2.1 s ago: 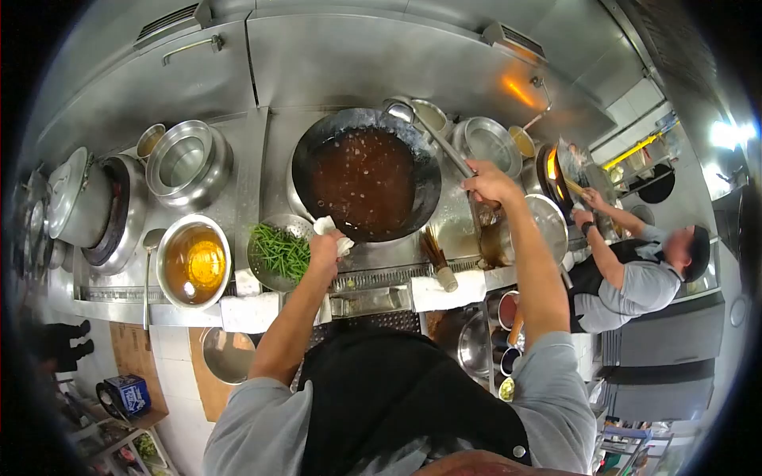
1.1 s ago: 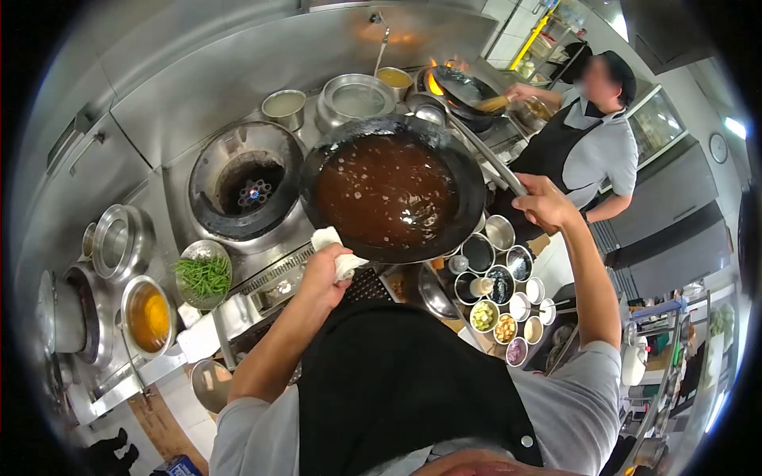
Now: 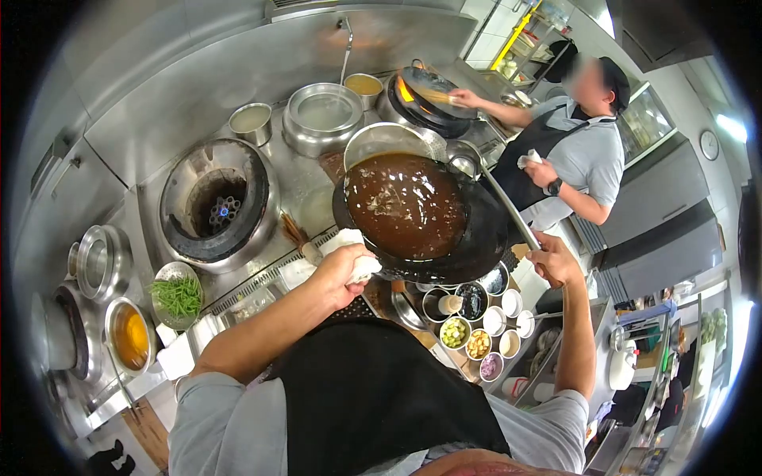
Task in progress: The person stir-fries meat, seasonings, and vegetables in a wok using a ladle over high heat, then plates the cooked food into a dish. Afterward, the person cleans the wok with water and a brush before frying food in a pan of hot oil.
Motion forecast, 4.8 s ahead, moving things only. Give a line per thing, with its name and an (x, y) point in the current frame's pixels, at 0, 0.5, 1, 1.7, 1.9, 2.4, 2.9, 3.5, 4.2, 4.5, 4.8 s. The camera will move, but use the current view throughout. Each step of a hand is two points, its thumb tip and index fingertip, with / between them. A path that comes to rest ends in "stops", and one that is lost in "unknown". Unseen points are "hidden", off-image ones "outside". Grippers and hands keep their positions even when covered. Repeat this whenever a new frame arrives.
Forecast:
black wok: (419, 219) (421, 213) (425, 208) (426, 189) (423, 174) (416, 115) (285, 152) (225, 281) (243, 297) stops
long steel ladle: (502, 200) (502, 195) (503, 186) (499, 158) (492, 137) (428, 58) (386, 177) (332, 255) stops
white cloth: (355, 255) (360, 247) (368, 239) (375, 225) (366, 217) (374, 207) (256, 233) (241, 351) (330, 405) (367, 438) outside
left hand: (371, 249)/(366, 252) (372, 240)/(370, 244) (379, 231)/(379, 237) (383, 215)/(384, 223) (376, 208)/(375, 217) (380, 197)/(380, 207) (263, 227)/(263, 228) (241, 340)/(240, 341) (335, 413)/(343, 399) (369, 448)/(383, 424) outside
right hand: (531, 253)/(523, 240) (529, 247)/(521, 230) (533, 234)/(525, 225) (529, 204)/(529, 197) (518, 183)/(520, 176) (461, 105)/(453, 68) (369, 241)/(378, 205) (348, 294)/(350, 273) outside outside outside

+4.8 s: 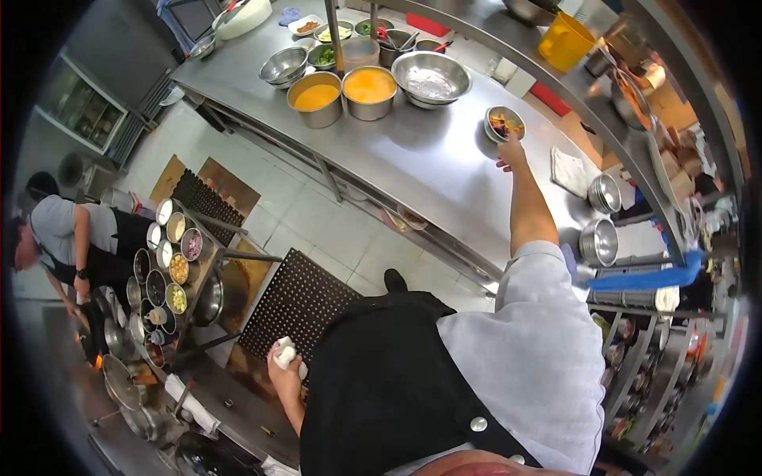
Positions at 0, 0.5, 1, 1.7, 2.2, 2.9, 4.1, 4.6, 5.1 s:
white cloth: (288, 356) (316, 321) (263, 357) outside (193, 474) (270, 358) (269, 377) (262, 372) (270, 376)
small steel bowl: (504, 124) (502, 120) (257, 323) (200, 412) (179, 452) (427, 162) hidden hidden hidden
meat and vegetable strips: (505, 125) (503, 122) (263, 320) (233, 466) (233, 463) stops
left hand: (299, 355)/(285, 343) (325, 319)/(314, 311) (260, 345)/(257, 339) outside (190, 464)/(185, 465) (272, 354)/(266, 352) (270, 375)/(268, 375) (265, 367)/(265, 369) (273, 370)/(273, 372)
right hand: (502, 144)/(511, 126) (506, 135)/(508, 131) (280, 311)/(272, 314) (229, 371)/(219, 373) (195, 388)/(191, 383) (419, 142)/(420, 119) (149, 238)/(152, 237) (154, 197)/(158, 200) (164, 204)/(165, 205)

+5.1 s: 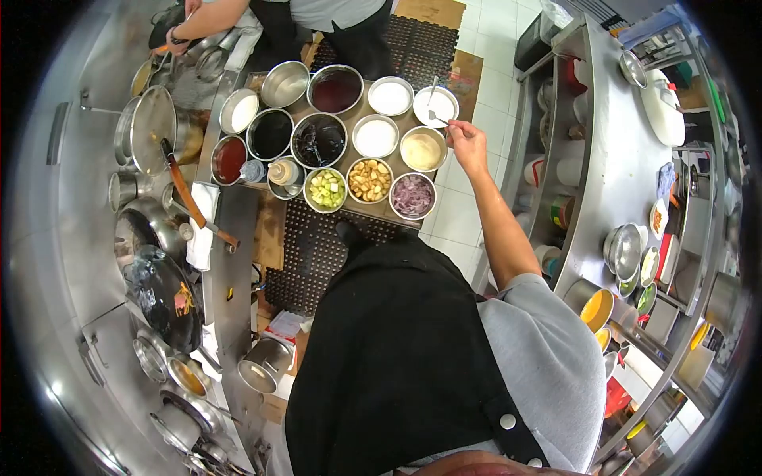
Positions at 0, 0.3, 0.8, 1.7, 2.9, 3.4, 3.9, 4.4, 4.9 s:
white cloth: (303, 320) (304, 326) (287, 335) (291, 356) (288, 344) (255, 360) (262, 352) (269, 343) (248, 354)
small metal spoon: (442, 120) (445, 119) (253, 219) (190, 259) (377, 163) (144, 307) (381, 206) (434, 161) (434, 161)
left hand: (313, 326)/(309, 320) (310, 327)/(306, 321) (295, 340)/(287, 337) (297, 355)/(297, 356) (289, 339)/(291, 338) (258, 359)/(259, 356) (286, 350)/(283, 345) (275, 341)/(272, 337) (247, 349)/(244, 342)
right hand: (453, 124)/(449, 120) (461, 125)/(457, 121) (273, 216)/(273, 208) (202, 260)/(203, 255) (389, 157)/(389, 150) (149, 310)/(148, 303) (393, 209)/(399, 201) (381, 147)/(403, 133) (202, 247)/(210, 234)

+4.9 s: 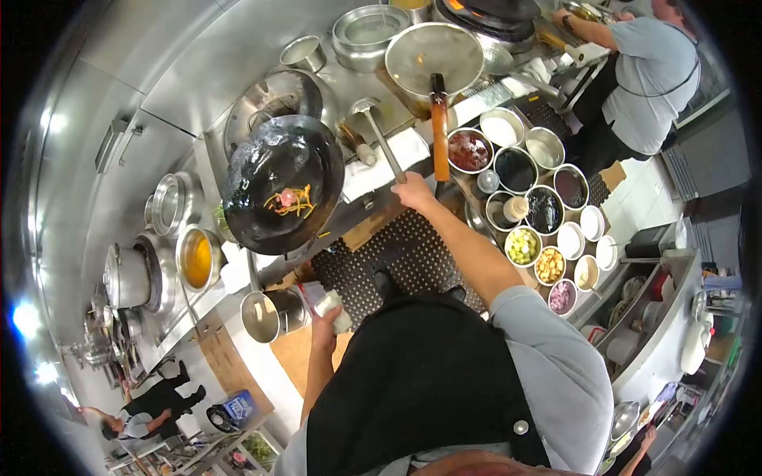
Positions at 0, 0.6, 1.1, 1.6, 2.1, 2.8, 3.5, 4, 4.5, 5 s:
black wok: (283, 184) (283, 184) (283, 184) (283, 184) (283, 184) (283, 184) (267, 158) (258, 119) stops
long steel ladle: (387, 152) (540, 213) (554, 277) (551, 271) (544, 271) (351, 221) (287, 181) (275, 117) (282, 119) (234, 253)
white cloth: (332, 311) (367, 300) (391, 293) (368, 313) (360, 302) (289, 282) (256, 219) (250, 174) (295, 273) (343, 378)
left hand: (339, 306)/(336, 295) (328, 315)/(323, 307) (397, 301)/(389, 289) (375, 320)/(371, 314) (367, 309)/(360, 298) (272, 272)/(298, 271) (256, 209)/(260, 211) (243, 165)/(255, 165) (298, 279)/(290, 274) (343, 384)/(342, 382)
right hand: (390, 186)/(399, 182) (519, 257)/(523, 243) (551, 313)/(557, 293) (551, 306)/(558, 285) (539, 301)/(538, 291) (361, 276)/(360, 240) (306, 204)/(300, 177) (291, 132)/(284, 113) (298, 139)/(292, 118) (256, 284)/(246, 266)

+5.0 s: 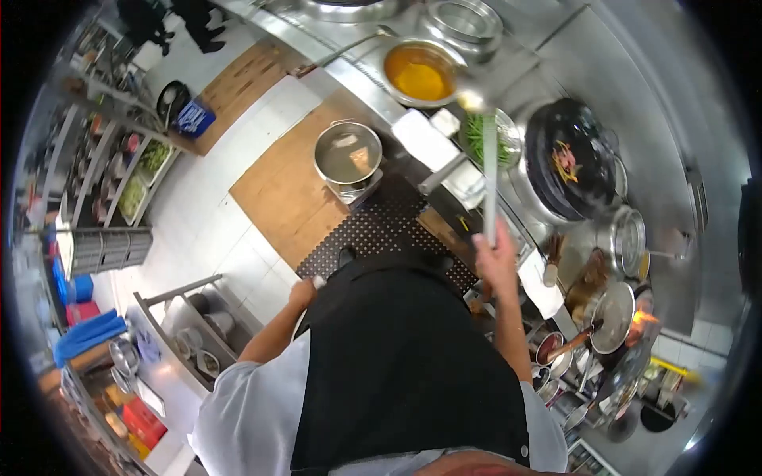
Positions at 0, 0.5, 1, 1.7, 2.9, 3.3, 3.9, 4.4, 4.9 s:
long steel ladle: (489, 178) (361, 182) (387, 181) (589, 207) (574, 217) stops
white cloth: (318, 283) (268, 340) (279, 284) (508, 223) (392, 163) (458, 189) (537, 161) (540, 184) (521, 206)
mesh strainer with wooden handle: (612, 317) (612, 317) (612, 317) (612, 317) (612, 317) (612, 317) (612, 318) (594, 248) (618, 319)
left hand: (313, 287)/(311, 282) (275, 340)/(268, 335) (287, 291)/(275, 286) (514, 233)/(509, 217) (397, 179)/(395, 155) (459, 205)/(460, 180) (536, 174)/(547, 153) (538, 197)/(549, 180) (529, 210)/(527, 202)
right hand: (479, 235)/(491, 212) (359, 197)/(361, 198) (395, 199)/(389, 196) (581, 232)/(592, 223) (502, 264)/(499, 260) (503, 273)/(500, 270) (580, 348)/(578, 341) (589, 301)/(599, 294) (578, 351)/(577, 348)

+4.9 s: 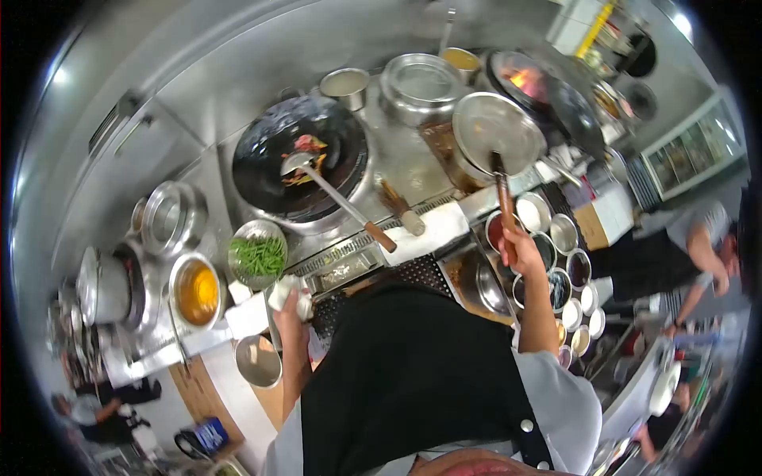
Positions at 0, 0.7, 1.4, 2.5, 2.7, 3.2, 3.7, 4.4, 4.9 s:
black wok: (300, 157) (297, 156) (296, 187) (337, 247) stops
long steel ladle: (338, 199) (335, 152) (337, 239) (569, 336) (547, 330) (449, 314) (427, 353) (426, 349) (432, 345)
white cloth: (290, 295) (295, 216) (293, 267) (437, 362) (524, 335) (460, 322) (435, 355) (432, 348) (437, 344)
beige-capped squeeze bottle: (539, 291) (539, 291) (539, 291) (539, 291) (539, 291) (538, 289) (540, 302) (489, 333) (492, 331)
left hand: (295, 289)/(293, 280) (299, 205)/(300, 207) (298, 256)/(299, 255) (443, 355)/(447, 351) (524, 321)/(531, 322) (477, 320)/(467, 310) (444, 359)/(442, 355) (439, 353)/(439, 349) (444, 350)/(446, 345)
right hand: (506, 225)/(502, 223) (344, 182)/(349, 159) (365, 284)/(358, 259) (566, 372)/(562, 357) (556, 370)/(544, 356) (529, 299)/(551, 284) (530, 309)/(550, 290) (480, 343)/(495, 328) (485, 343)/(501, 327)

